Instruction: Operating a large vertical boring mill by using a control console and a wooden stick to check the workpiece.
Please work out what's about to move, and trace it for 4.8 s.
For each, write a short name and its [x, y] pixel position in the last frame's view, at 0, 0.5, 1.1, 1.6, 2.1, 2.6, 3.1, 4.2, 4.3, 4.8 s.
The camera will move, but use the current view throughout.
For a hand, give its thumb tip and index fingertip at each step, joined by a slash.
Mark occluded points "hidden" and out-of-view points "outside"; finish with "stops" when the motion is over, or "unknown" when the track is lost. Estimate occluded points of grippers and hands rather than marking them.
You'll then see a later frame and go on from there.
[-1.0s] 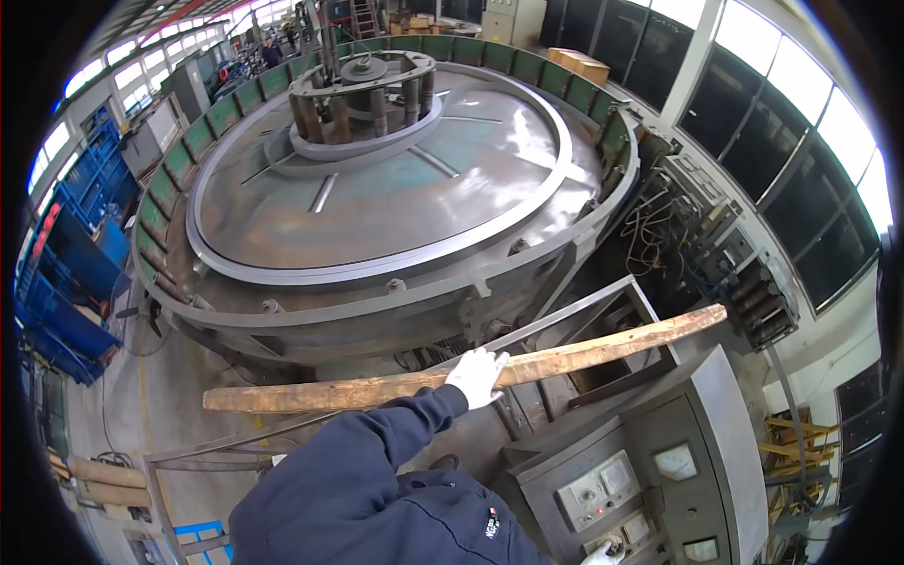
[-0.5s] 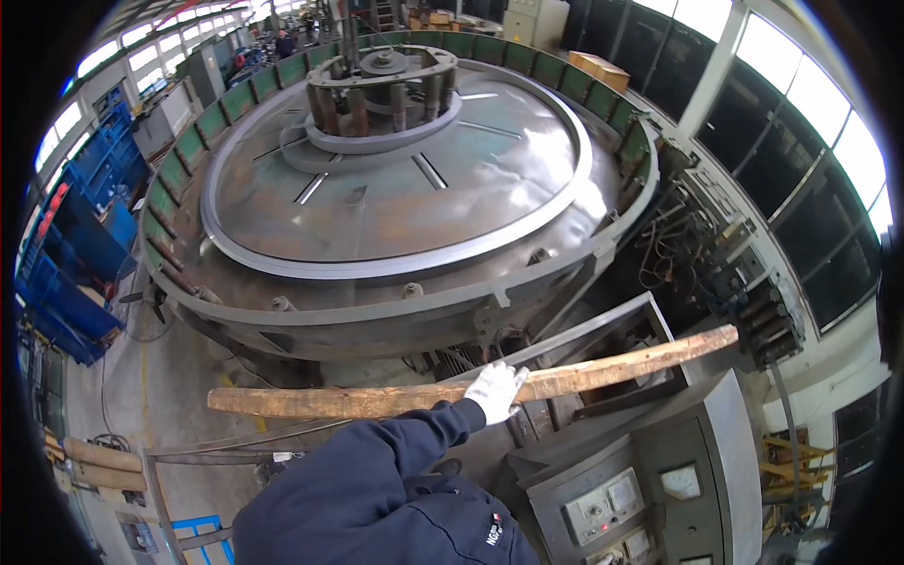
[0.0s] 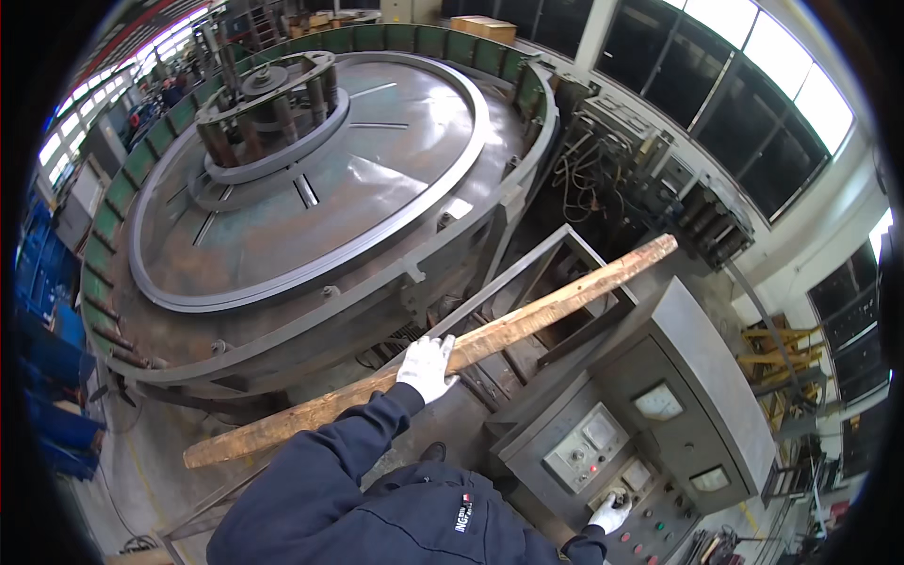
long wooden stick: [435, 362] [442, 359] [435, 360] [436, 359] [435, 360] [450, 354] [446, 358] [435, 358] [429, 365] [415, 371]

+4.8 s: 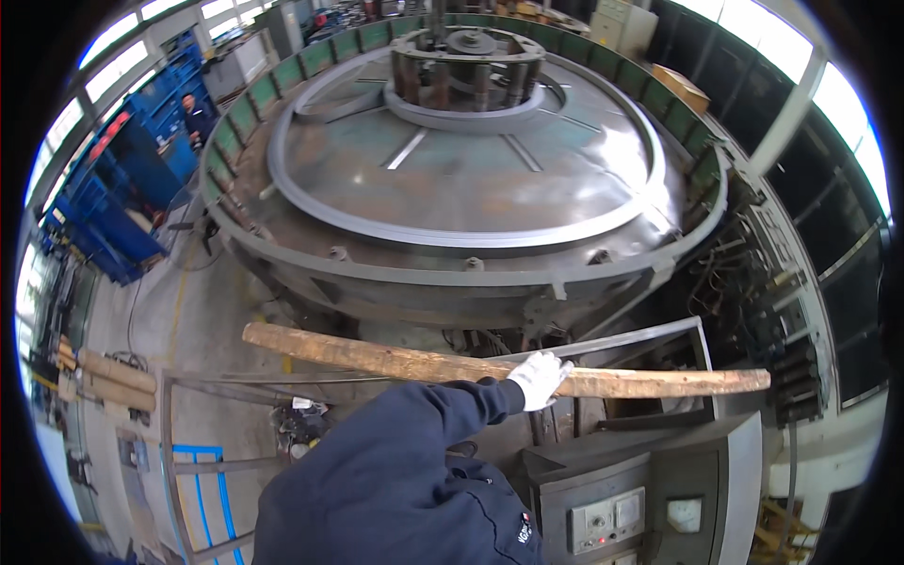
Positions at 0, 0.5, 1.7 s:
long wooden stick: [516, 376] [506, 376] [489, 373]
right hand: outside [613, 555]/outside [625, 526]/[641, 532]

